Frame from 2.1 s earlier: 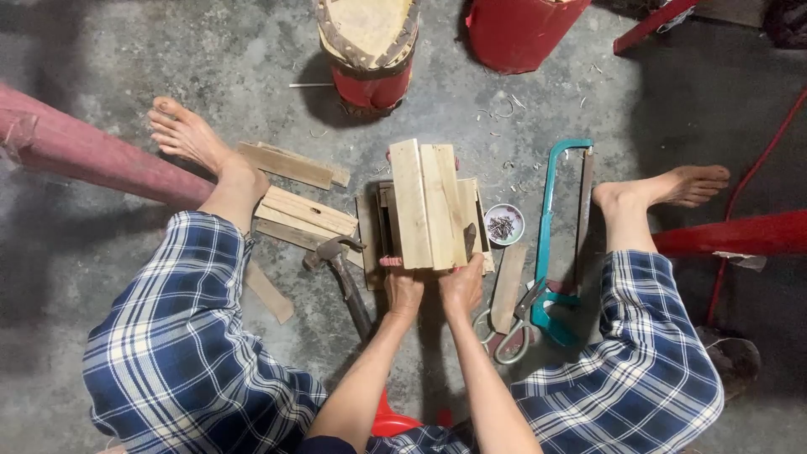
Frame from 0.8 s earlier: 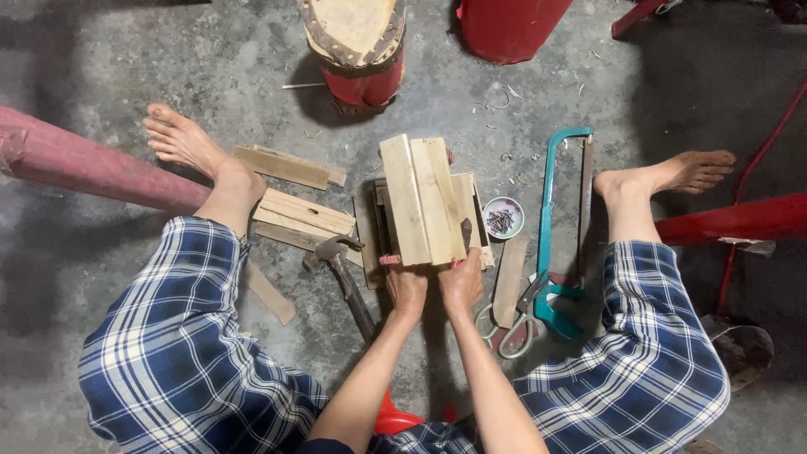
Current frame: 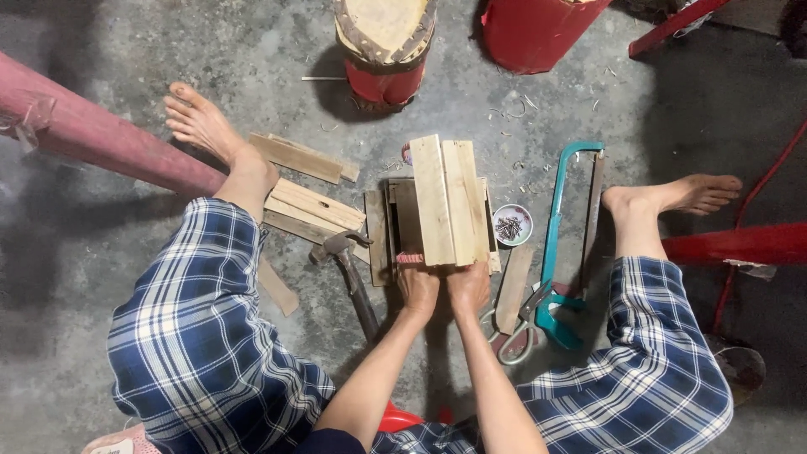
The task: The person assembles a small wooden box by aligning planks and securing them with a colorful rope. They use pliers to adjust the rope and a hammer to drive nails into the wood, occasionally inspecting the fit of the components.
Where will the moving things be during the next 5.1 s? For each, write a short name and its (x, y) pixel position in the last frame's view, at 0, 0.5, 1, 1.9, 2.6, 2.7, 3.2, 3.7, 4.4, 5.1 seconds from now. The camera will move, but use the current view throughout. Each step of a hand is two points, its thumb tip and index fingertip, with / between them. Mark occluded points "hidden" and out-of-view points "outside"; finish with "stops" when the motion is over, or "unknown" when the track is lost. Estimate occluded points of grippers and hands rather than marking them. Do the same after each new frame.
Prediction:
wooden slat frame with colorful hoops: (445, 202) (449, 199) (447, 193) (440, 197) (445, 193) (454, 192) (447, 193) (452, 189) (459, 193) (460, 197)
red-handled pliers: (474, 261) (472, 267) (462, 294) (453, 282) (455, 278) (455, 276) (455, 279) stops
left hand: (429, 274)/(430, 270) (429, 276)/(427, 272) (422, 282)/(414, 280) (434, 275)/(430, 265) (429, 273)/(431, 271) (433, 271)/(433, 270) (413, 257)/(409, 259) (415, 254)/(418, 253) (418, 256)/(421, 255) (416, 261)/(419, 259)
right hand: (454, 269)/(472, 261) (461, 276)/(476, 265) (457, 318)/(470, 287) (456, 291)/(467, 275) (456, 298)/(469, 277) (456, 298)/(468, 277) (455, 298)/(468, 278) stops

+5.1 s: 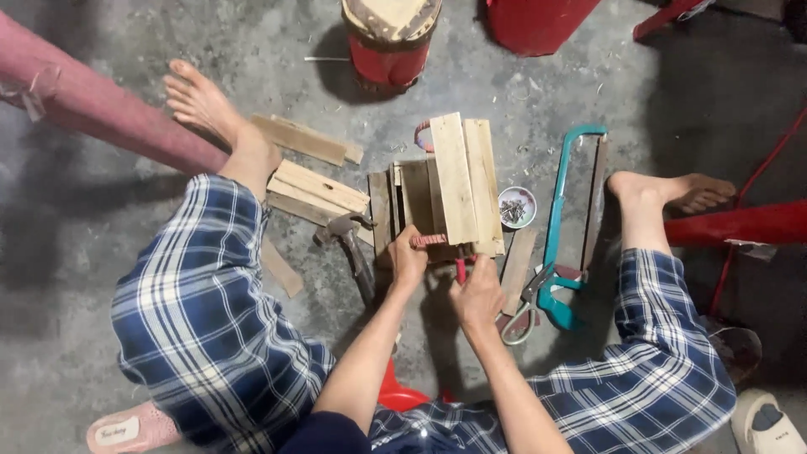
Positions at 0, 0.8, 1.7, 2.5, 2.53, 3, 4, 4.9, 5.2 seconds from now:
wooden slat frame with colorful hoops: (463, 180) (469, 174) (472, 176) (465, 203) stops
red-handled pliers: (462, 265) (486, 291) (451, 320) stops
left hand: (417, 245)/(421, 242) (419, 236)/(419, 236) (434, 234)/(435, 229) (439, 231)/(433, 241) (439, 232)/(434, 241) (439, 228)/(442, 230) (438, 224)/(435, 221) (438, 225)/(435, 230) (438, 225)/(432, 224)
right hand: (456, 276)/(472, 264) (485, 312)/(490, 306) (462, 308)/(472, 296) (484, 223)/(476, 224) (484, 223)/(477, 224) (486, 224)/(478, 226) (481, 224)/(471, 223) (494, 221)/(481, 222) (461, 239)/(461, 234)

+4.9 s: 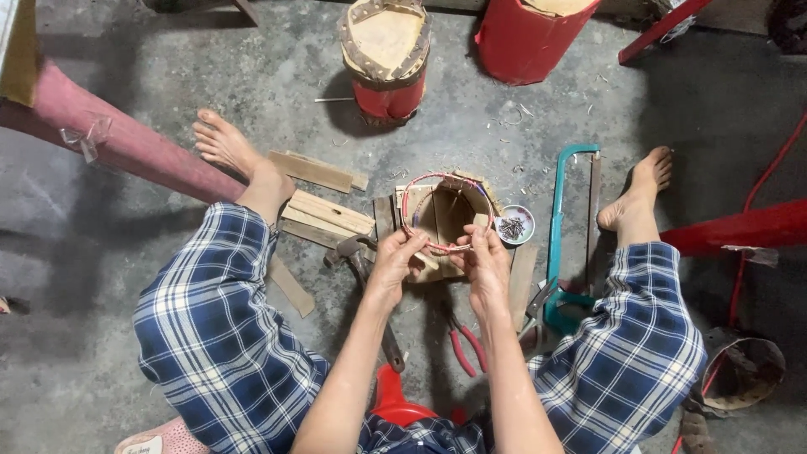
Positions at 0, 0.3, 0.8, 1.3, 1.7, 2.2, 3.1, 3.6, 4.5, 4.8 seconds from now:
wooden slat frame with colorful hoops: (451, 212) (451, 213) (454, 210) (451, 212) (451, 210) (451, 208) (451, 202) (476, 158) (457, 194) (457, 192)
left hand: (427, 233)/(427, 238) (428, 233)/(424, 233) (429, 236)/(430, 243) (433, 232)/(429, 232) (431, 230)/(433, 232) (425, 228)/(416, 219) (430, 232)/(428, 229) (437, 229)/(432, 221) (429, 250)/(423, 251) (428, 265)/(426, 262)
right hand: (480, 227)/(470, 230) (451, 246)/(454, 242) (456, 244)/(456, 241) (452, 245)/(453, 242) (453, 244)/(454, 242) (451, 242)/(451, 241) (448, 237)/(448, 236) (448, 231)/(453, 225) (454, 253)/(460, 256) (456, 254)/(459, 259)

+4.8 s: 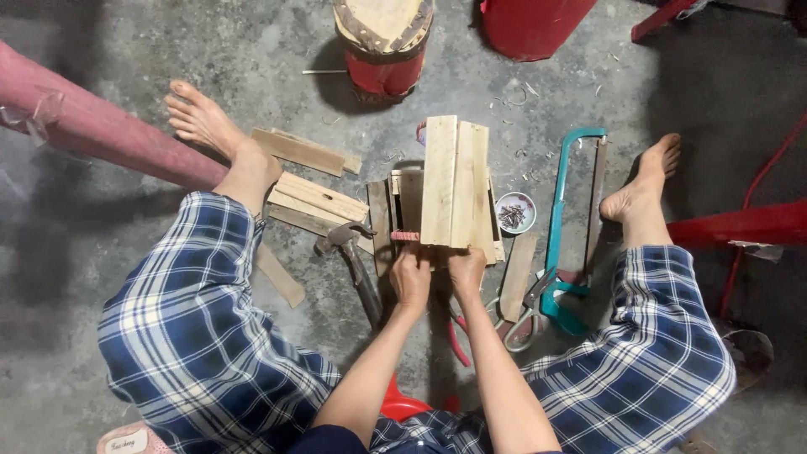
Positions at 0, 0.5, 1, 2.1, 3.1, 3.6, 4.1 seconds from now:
wooden slat frame with colorful hoops: (454, 184) (453, 188) (452, 186) (461, 184) (464, 190) (473, 186) (470, 185)
red-handled pliers: (459, 324) (459, 324) (459, 324) (451, 273) (452, 271) (460, 272) (461, 272)
left hand: (422, 261)/(420, 257) (427, 252)/(426, 251) (426, 253)/(424, 254) (432, 252)/(430, 257) (427, 252)/(423, 255) (432, 247)/(432, 243) (451, 265)/(450, 267)
right hand: (451, 248)/(454, 252) (451, 249)/(456, 249) (462, 269)/(470, 265) (446, 291)/(465, 268) (447, 291)/(464, 269) (455, 290)/(475, 265) (454, 283)/(476, 263)

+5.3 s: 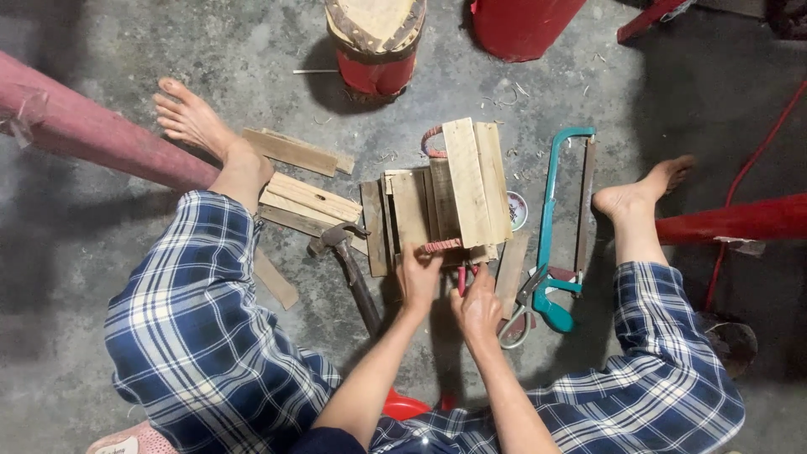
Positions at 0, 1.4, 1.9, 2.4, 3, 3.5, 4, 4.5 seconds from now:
wooden slat frame with colorful hoops: (473, 185) (478, 186) (478, 185) (476, 183) (483, 178) (486, 182) (469, 158) (462, 153)
red-handled pliers: (464, 274) (459, 275) (470, 268) (457, 269) (502, 286) (489, 290) (480, 294) (447, 313)
left hand: (438, 254)/(427, 251) (433, 249)/(433, 249) (435, 243)/(433, 247) (433, 246)/(431, 249) (435, 244)/(432, 243) (435, 236)/(435, 227) (442, 220)/(443, 221) (441, 216)/(440, 214)
right hand: (458, 291)/(482, 264) (451, 289)/(467, 277) (454, 280)/(474, 265) (451, 287)/(468, 276) (483, 304)/(493, 297) (471, 303)/(475, 299) (463, 307)/(473, 302) (463, 287)/(473, 282)

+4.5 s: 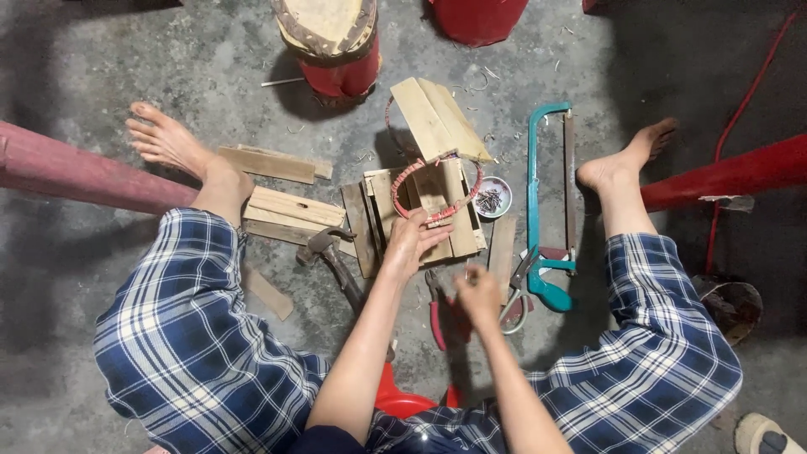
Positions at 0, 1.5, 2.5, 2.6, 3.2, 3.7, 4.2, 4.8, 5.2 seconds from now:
wooden slat frame with colorful hoops: (438, 145) (444, 148) (451, 177) (445, 178) stops
left hand: (423, 210)/(424, 208) (436, 214)/(437, 208) (410, 241)/(414, 240) (410, 247)/(413, 245) (428, 254)/(427, 250) (430, 250)/(428, 235) (419, 257)/(406, 225) (422, 241)/(422, 228) (424, 259)/(425, 259)
right hand: (456, 278)/(467, 272) (468, 204)/(463, 206) (450, 239)/(456, 235) stops

